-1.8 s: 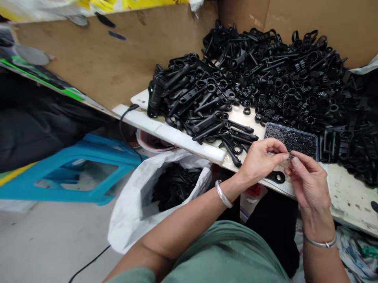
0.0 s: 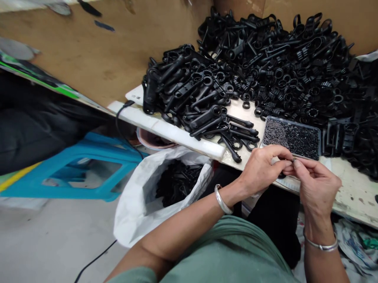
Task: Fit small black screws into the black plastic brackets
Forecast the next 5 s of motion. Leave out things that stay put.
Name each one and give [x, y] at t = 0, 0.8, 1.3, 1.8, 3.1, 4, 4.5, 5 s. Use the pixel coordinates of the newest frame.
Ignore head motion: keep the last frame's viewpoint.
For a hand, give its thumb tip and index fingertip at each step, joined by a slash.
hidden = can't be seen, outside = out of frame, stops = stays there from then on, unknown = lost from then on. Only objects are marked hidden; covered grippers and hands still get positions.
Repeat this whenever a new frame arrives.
small black screw: [294, 160] [298, 168] [294, 166] [292, 164] [290, 164] hidden hidden hidden
left hand: [288, 162]/[294, 161] [283, 167]/[286, 166] [289, 164]/[293, 164] [288, 165]/[292, 164] [287, 156]/[293, 157] [288, 165]/[296, 163] [289, 175]/[292, 174] [301, 190]/[300, 184]
right hand: [293, 161]/[294, 158] [297, 168]/[296, 171] [297, 168]/[297, 169] [292, 166]/[292, 164] [291, 166]/[287, 164] [305, 165]/[301, 156] [319, 173]/[310, 171] [320, 189]/[305, 178]

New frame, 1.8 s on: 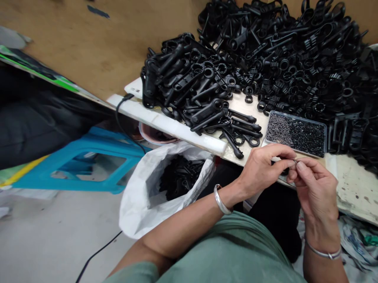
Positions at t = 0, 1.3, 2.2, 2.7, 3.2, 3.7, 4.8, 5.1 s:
small black screw: [296, 161] [294, 161] hidden hidden hidden [304, 189] [301, 190] [302, 188]
left hand: [292, 161]/[296, 160] [291, 153]/[297, 154] [292, 162]/[301, 159] [293, 173]/[296, 171] [305, 188]/[305, 182] [313, 192]/[300, 183] stops
right hand: [296, 163]/[296, 161] [296, 163]/[291, 160] [310, 162]/[306, 153] [325, 171]/[315, 168] [325, 187]/[309, 175] [310, 193]/[309, 189] [301, 191]/[310, 190] [300, 190]/[307, 190]

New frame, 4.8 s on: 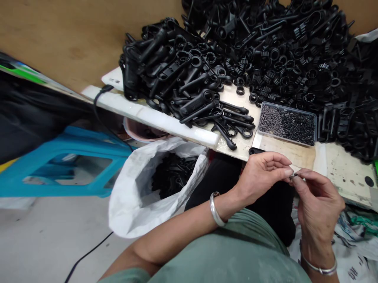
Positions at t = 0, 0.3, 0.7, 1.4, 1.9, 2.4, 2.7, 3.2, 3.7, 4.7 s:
black plastic bracket: [258, 151] [258, 151] [258, 151] [267, 157] [268, 158] [267, 157] [266, 157] [266, 157] [265, 156] [274, 161]
small black screw: [293, 175] [293, 173] [292, 173] [287, 168] [283, 163] [276, 159] hidden hidden hidden hidden
left hand: [304, 175]/[290, 166] [302, 174]/[290, 167] [298, 175]/[290, 173] [259, 162]/[264, 158] [263, 162]/[262, 163] [262, 161]/[262, 162] [263, 161]/[262, 163] [263, 161]/[264, 163] [263, 162]/[263, 163] [267, 174]/[271, 171]
right hand: [293, 177]/[302, 176] [292, 176]/[298, 175] [293, 180]/[297, 175] [289, 171]/[292, 169] [286, 165]/[284, 164] [281, 163]/[277, 163] [275, 163]/[272, 165] [277, 159]/[275, 157] [275, 159]/[272, 166] [275, 164]/[283, 153]

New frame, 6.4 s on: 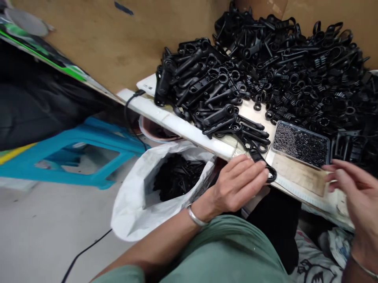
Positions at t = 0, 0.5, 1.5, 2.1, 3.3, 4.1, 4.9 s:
black plastic bracket: [261, 164] [282, 173] [292, 172] [299, 178] stops
small black screw: hidden hidden hidden hidden [312, 154] [311, 162] [306, 155]
left hand: [264, 182]/[266, 175] [286, 198]/[286, 191] [284, 166]/[281, 172] [274, 151]/[274, 157] [292, 141]/[295, 148] [307, 160]/[309, 163] [304, 153]/[305, 156]
right hand: [334, 172]/[334, 161] [287, 179]/[279, 169] [301, 152]/[298, 151] [307, 149]/[304, 151] [312, 155]/[314, 151] [311, 164]/[313, 162] [305, 155]/[310, 154]

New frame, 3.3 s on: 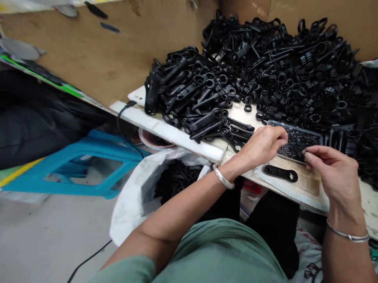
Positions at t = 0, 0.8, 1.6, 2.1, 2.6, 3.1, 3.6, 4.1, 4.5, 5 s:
small black screw: [304, 152] [299, 160] [295, 153] [293, 154] [299, 164] [300, 174] [297, 175] [296, 177] [295, 179] [308, 186]
left hand: [282, 140]/[285, 146] [294, 159]/[297, 162] [293, 151]/[294, 154] [286, 143]/[289, 147] [297, 163]/[303, 165] [298, 174]/[299, 171] [296, 176]/[299, 176] [291, 177]/[298, 177] [287, 178]/[295, 182] [276, 181]/[282, 174]
right hand: [303, 153]/[305, 149] [298, 163]/[301, 160] [294, 153]/[299, 152] [294, 154]/[298, 153] [299, 166]/[302, 161] [301, 177]/[302, 173] [297, 178]/[302, 174] [296, 179]/[295, 176] [294, 184]/[292, 178] [309, 189]/[308, 188]

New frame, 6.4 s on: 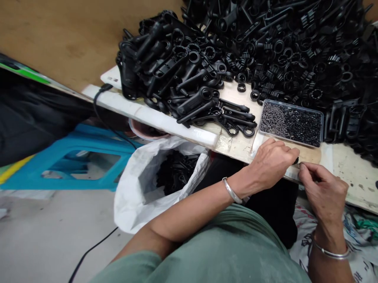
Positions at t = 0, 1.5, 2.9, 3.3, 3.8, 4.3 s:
black plastic bracket: [295, 160] [286, 160] [287, 161] [291, 151] [282, 147] [267, 144]
left hand: [288, 156]/[291, 158] [279, 163]/[284, 161] [275, 162]/[286, 160] [291, 168]/[292, 164] [275, 166]/[283, 163] [255, 156]/[267, 152]

